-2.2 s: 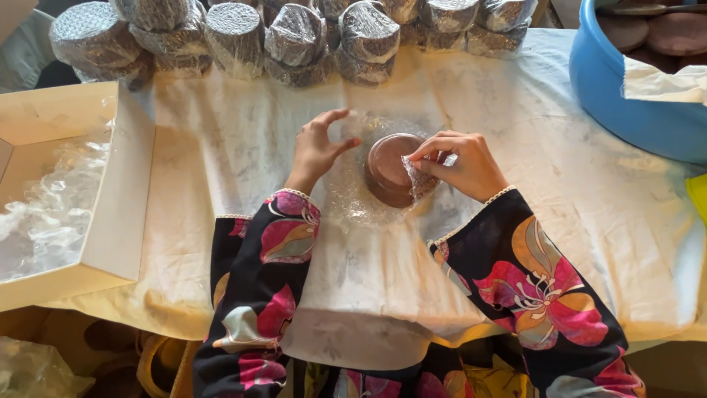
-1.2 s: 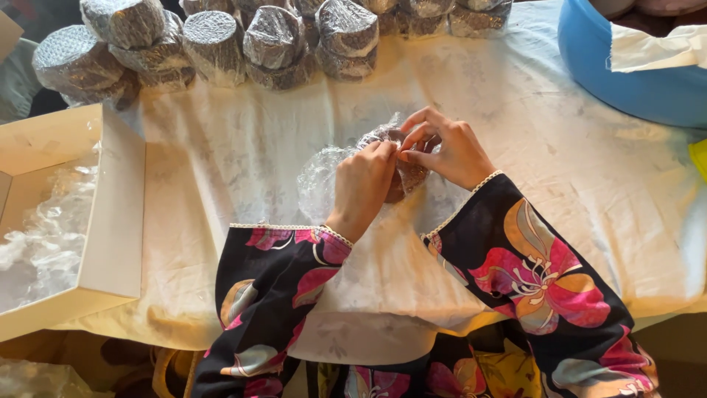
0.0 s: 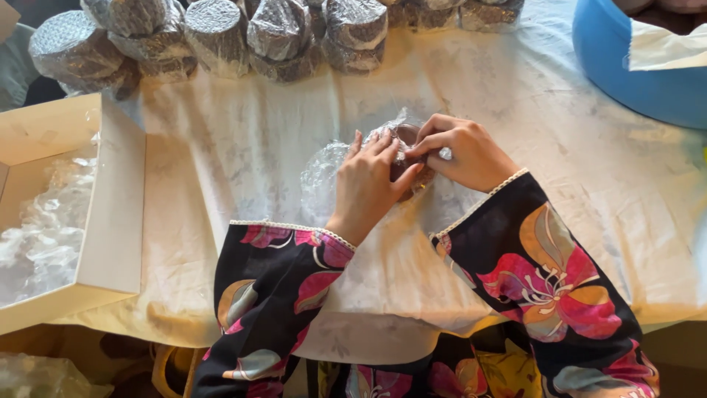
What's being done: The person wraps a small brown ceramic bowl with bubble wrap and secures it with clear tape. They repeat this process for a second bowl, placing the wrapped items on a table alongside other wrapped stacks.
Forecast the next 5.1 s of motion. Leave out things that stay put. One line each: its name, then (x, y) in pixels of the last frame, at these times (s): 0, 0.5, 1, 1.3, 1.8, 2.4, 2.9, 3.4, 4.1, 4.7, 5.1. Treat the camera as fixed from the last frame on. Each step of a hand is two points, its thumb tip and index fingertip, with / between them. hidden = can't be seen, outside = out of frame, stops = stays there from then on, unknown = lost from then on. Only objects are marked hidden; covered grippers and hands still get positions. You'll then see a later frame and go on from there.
piece of clear tape: hidden hidden hidden hidden hidden outside outside outside outside outside (427, 150)
left hand: (418, 167)/(396, 141) (415, 165)/(400, 142) (406, 163)/(394, 147) (408, 165)/(400, 153) (405, 166)/(399, 154) (405, 166)/(398, 154) (405, 164)/(399, 150) (403, 164)/(397, 149) (404, 163)/(397, 150) stops
right hand: (430, 159)/(409, 152) (442, 146)/(426, 143) outside outside outside outside outside outside outside outside (440, 154)/(453, 141)

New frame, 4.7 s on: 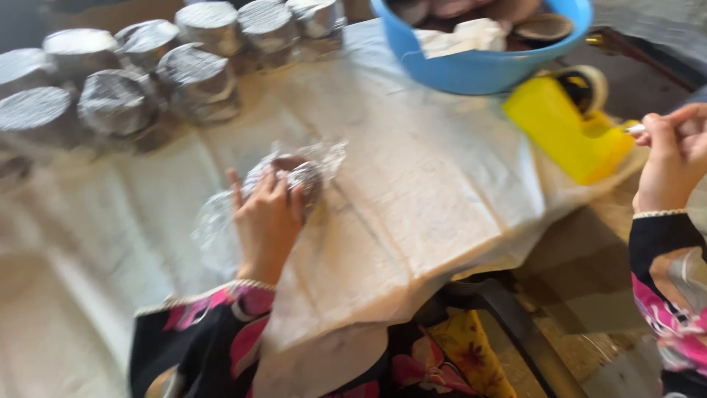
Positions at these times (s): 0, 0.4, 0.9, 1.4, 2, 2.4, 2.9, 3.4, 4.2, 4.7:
small brown ceramic bowl: (288, 186) (293, 188) (295, 186) (296, 189) (298, 187) (296, 185) (296, 190) (289, 185) (292, 177) (300, 177)
clear bubble wrap sheet: (268, 197) (272, 198) (270, 201) (270, 201) (273, 199) (273, 197) (279, 193) (274, 190) (268, 197) (286, 178)
piece of clear tape: (634, 129) (314, 170) (294, 174) (296, 177) (301, 178) hidden hidden hidden hidden hidden
left hand: (298, 185)/(286, 174) (302, 187)/(288, 175) (303, 188)/(288, 174) (304, 189)/(289, 174) (303, 185)/(289, 176) (301, 186)/(287, 175) (297, 176)/(285, 169) (278, 176)/(267, 156) (219, 267)/(187, 204) (266, 187)/(240, 156)
right hand: (647, 127)/(663, 130) (326, 169)/(332, 155) (297, 171)/(303, 156) (298, 177)/(309, 166) (310, 177)/(337, 163) (315, 165)/(336, 156) (303, 172)/(321, 163) (304, 163)/(293, 174) (320, 170)/(301, 161) (320, 171)/(309, 164)

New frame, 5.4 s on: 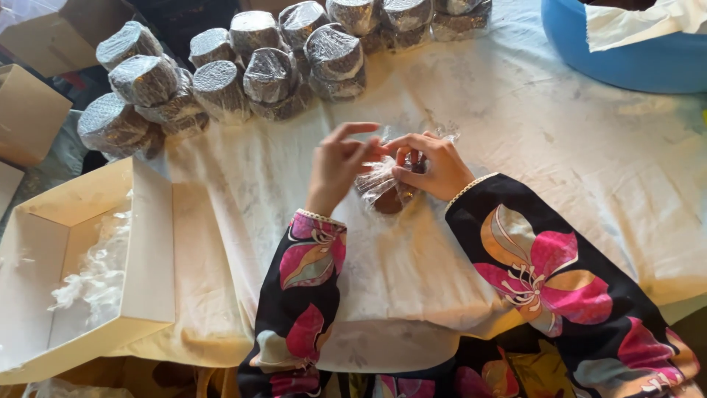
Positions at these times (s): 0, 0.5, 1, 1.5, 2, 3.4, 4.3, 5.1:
left hand: (377, 144)/(374, 127) (364, 163)/(355, 160) (372, 159)/(372, 149) (389, 199)/(380, 190) (399, 237)/(400, 234) (391, 174)/(375, 168) (388, 171)/(380, 167) (384, 167)/(381, 167)
right hand: (392, 170)/(387, 148) (396, 172)/(389, 152) (406, 175)/(408, 160) (405, 180)/(397, 170) (408, 177)/(397, 168) (407, 176)/(408, 167) (406, 175)/(397, 162) (396, 175)/(397, 165)

